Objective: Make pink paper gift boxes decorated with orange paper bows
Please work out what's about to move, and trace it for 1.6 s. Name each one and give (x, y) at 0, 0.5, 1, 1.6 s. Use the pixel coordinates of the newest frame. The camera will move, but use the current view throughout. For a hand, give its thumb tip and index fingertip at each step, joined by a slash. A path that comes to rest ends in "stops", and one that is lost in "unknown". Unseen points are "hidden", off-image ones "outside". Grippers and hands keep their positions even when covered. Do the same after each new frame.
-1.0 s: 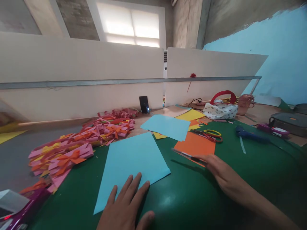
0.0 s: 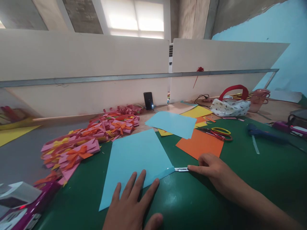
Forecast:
left hand: (160, 216)/(159, 181) (161, 216)/(160, 181) (156, 182)/(158, 189) (165, 174)/(173, 172)

